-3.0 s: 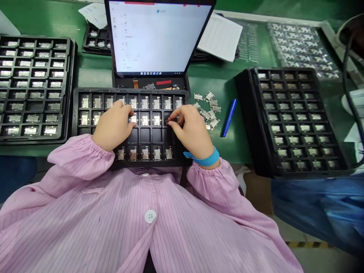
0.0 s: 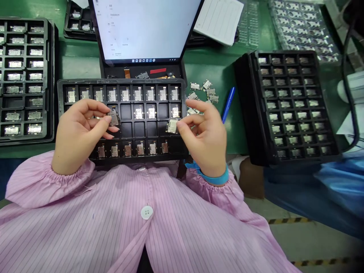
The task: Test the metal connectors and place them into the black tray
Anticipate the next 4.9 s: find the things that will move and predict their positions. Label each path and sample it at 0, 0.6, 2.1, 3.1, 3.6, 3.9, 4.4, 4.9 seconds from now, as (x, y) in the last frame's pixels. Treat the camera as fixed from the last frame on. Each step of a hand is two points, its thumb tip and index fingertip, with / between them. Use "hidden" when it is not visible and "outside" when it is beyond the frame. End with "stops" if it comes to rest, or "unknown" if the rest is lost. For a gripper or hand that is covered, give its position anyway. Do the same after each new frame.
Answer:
silver metal connector: (114, 118) (129, 124) hidden hidden hidden hidden hidden hidden
silver metal connector: (172, 126) (153, 127) hidden hidden hidden hidden hidden hidden
silver metal connector: (139, 113) (139, 113) (144, 134) (142, 135) stops
silver metal connector: (151, 112) (151, 112) (155, 137) (154, 135) (154, 134) stops
left hand: (117, 118)/(113, 114) (131, 121)/(133, 119) (150, 134)/(142, 127) (140, 132)/(138, 127) stops
right hand: (176, 123)/(182, 104) (157, 113)/(151, 110) (159, 130)/(169, 99) (159, 132)/(162, 119) (160, 132)/(168, 109) (160, 132)/(167, 110) stops

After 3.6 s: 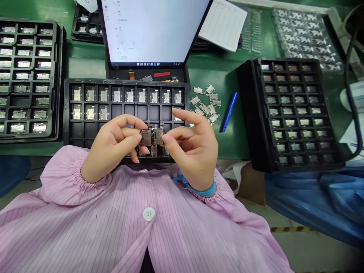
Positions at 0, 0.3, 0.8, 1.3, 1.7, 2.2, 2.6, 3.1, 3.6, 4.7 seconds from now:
silver metal connector: (146, 137) (146, 137) (146, 136) (145, 135) (130, 123) (115, 129) (116, 133) hidden hidden hidden
silver metal connector: (158, 136) (158, 136) (157, 135) (157, 135) (166, 128) (143, 130) stops
silver metal connector: (179, 115) (179, 115) (179, 115) (179, 115) (179, 115) (179, 115) (178, 114) (179, 115) (141, 138) (152, 147)
silver metal connector: (104, 114) (104, 114) (104, 114) (104, 114) hidden hidden hidden (103, 113) (132, 141) (139, 146)
left hand: (143, 134)/(144, 128) (144, 134)/(144, 129) (144, 133)/(144, 129) (144, 132)/(143, 127) (127, 122)/(126, 116) (115, 129)/(117, 126) (111, 129)/(112, 125) (106, 115)/(104, 112) (134, 137)/(126, 132) (136, 140)/(135, 136)
right hand: (163, 134)/(172, 112) (163, 134)/(171, 113) (163, 134)/(170, 114) (163, 135)/(169, 113) (171, 129)/(178, 108) (151, 130)/(152, 115) (178, 117)/(176, 113) (178, 119)/(181, 110) (146, 140)/(146, 139) (155, 146)/(161, 154)

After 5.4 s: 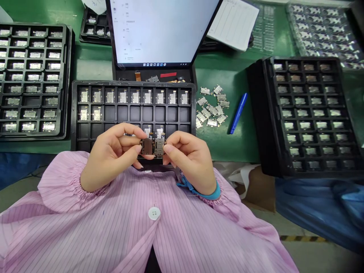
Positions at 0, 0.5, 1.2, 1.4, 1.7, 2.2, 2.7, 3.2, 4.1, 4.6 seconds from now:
silver metal connector: (159, 146) (158, 146) (160, 146) (160, 146) (159, 145) (158, 145) (175, 135) (184, 150) stops
silver metal connector: (147, 146) (147, 146) (147, 145) (147, 145) (147, 144) (147, 144) (132, 132) (92, 151) (95, 152) (95, 152)
silver metal connector: (185, 98) (185, 98) (185, 98) (185, 98) (185, 98) (185, 98) (185, 98) (185, 98) (185, 97) (192, 104)
left hand: (145, 145)/(144, 137) (145, 145)/(145, 137) (147, 144)/(145, 137) (146, 143)/(144, 136) (145, 142)/(144, 135) (145, 142)/(144, 134) (129, 131)/(126, 126) (94, 149)/(91, 146) (99, 119)/(95, 114) (101, 122)/(98, 119)
right hand: (162, 145)/(168, 154) (162, 145)/(168, 154) (163, 144)/(169, 154) (164, 144)/(170, 154) (163, 143)/(169, 152) (162, 142)/(167, 152) (181, 135)/(183, 145) (186, 151)/(193, 159) (189, 99)/(184, 97) (194, 106)/(204, 90)

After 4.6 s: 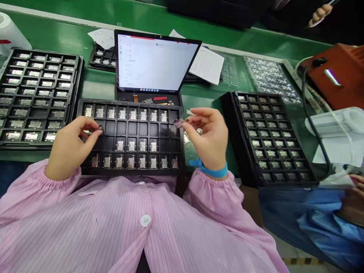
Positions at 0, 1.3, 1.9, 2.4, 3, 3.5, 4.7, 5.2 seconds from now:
silver metal connector: (100, 129) (142, 157) (143, 157) stops
silver metal connector: (179, 123) (151, 158) stops
left hand: (104, 133)/(101, 131) (141, 155)/(142, 149) (142, 156)/(142, 149) (142, 156)/(142, 149) (142, 155)/(142, 148) (142, 155)/(142, 149) (142, 154)/(143, 147) (140, 149)/(142, 148)
right hand: (181, 125)/(188, 113) (152, 156)/(160, 162) (154, 155)/(161, 161) stops

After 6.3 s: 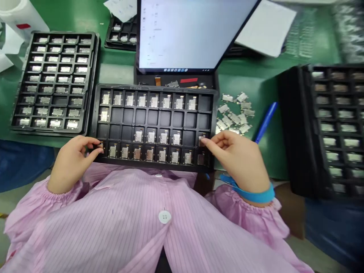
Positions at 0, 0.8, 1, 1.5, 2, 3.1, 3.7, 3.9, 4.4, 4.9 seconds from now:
silver metal connector: (154, 101) (153, 103) (154, 103) (176, 152) stops
silver metal connector: (192, 104) (196, 105) (200, 107) (193, 149) (185, 153) (185, 150) (191, 152) stops
left hand: (103, 148)/(100, 144) (153, 108)/(151, 98) (154, 105)/(154, 99) (180, 141)/(174, 137) (181, 152)/(170, 135) (177, 150)/(168, 152) (172, 151)/(167, 150) stops
right hand: (202, 140)/(213, 147) (200, 106)/(198, 94) (202, 109)/(206, 94) (197, 142)/(212, 125) (188, 149)/(189, 154) (189, 148)/(194, 159) (193, 150)/(199, 161) stops

